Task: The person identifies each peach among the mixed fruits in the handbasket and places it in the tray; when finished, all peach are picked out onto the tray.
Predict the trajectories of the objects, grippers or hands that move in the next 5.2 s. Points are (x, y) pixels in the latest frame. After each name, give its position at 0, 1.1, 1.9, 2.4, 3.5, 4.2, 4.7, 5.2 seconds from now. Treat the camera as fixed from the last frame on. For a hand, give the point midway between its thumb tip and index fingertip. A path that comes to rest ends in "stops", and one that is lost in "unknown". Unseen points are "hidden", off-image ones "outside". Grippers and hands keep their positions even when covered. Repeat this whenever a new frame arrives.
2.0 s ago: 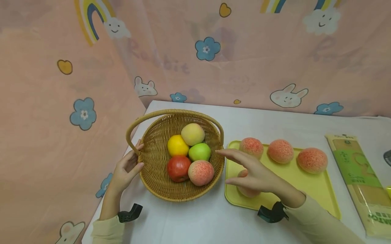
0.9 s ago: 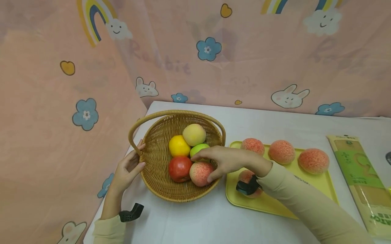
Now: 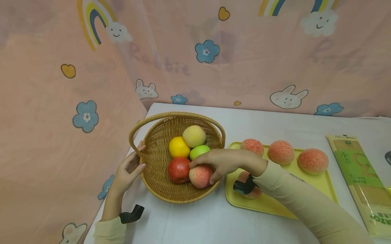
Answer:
speckled pink peach: (201, 176) (200, 178) (198, 171) (224, 167) (287, 184) stops
right hand: (206, 174) (205, 175) (202, 170) (227, 167) (290, 179) (289, 181) (281, 174) (226, 161)

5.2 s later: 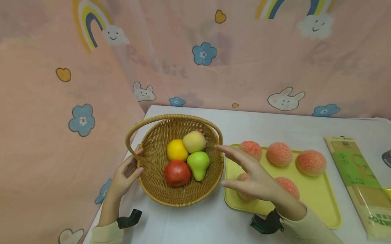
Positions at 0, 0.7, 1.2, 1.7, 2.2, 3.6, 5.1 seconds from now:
right hand: (224, 163) (184, 131) (182, 127) (188, 132) (185, 132) (193, 133) (193, 138)

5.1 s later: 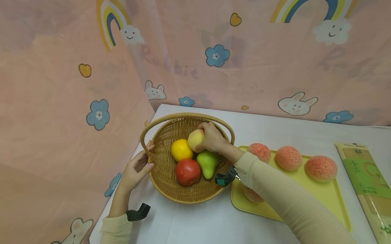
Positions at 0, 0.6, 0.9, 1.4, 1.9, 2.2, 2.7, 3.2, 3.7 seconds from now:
pale yellow peach with red blush: (198, 140) (193, 135) (190, 137) (191, 144) (207, 155) (234, 160) (299, 174) (336, 200) hidden
right hand: (202, 138) (194, 132) (190, 135) (191, 141) (207, 153) (232, 159) (298, 170) (333, 189) unknown

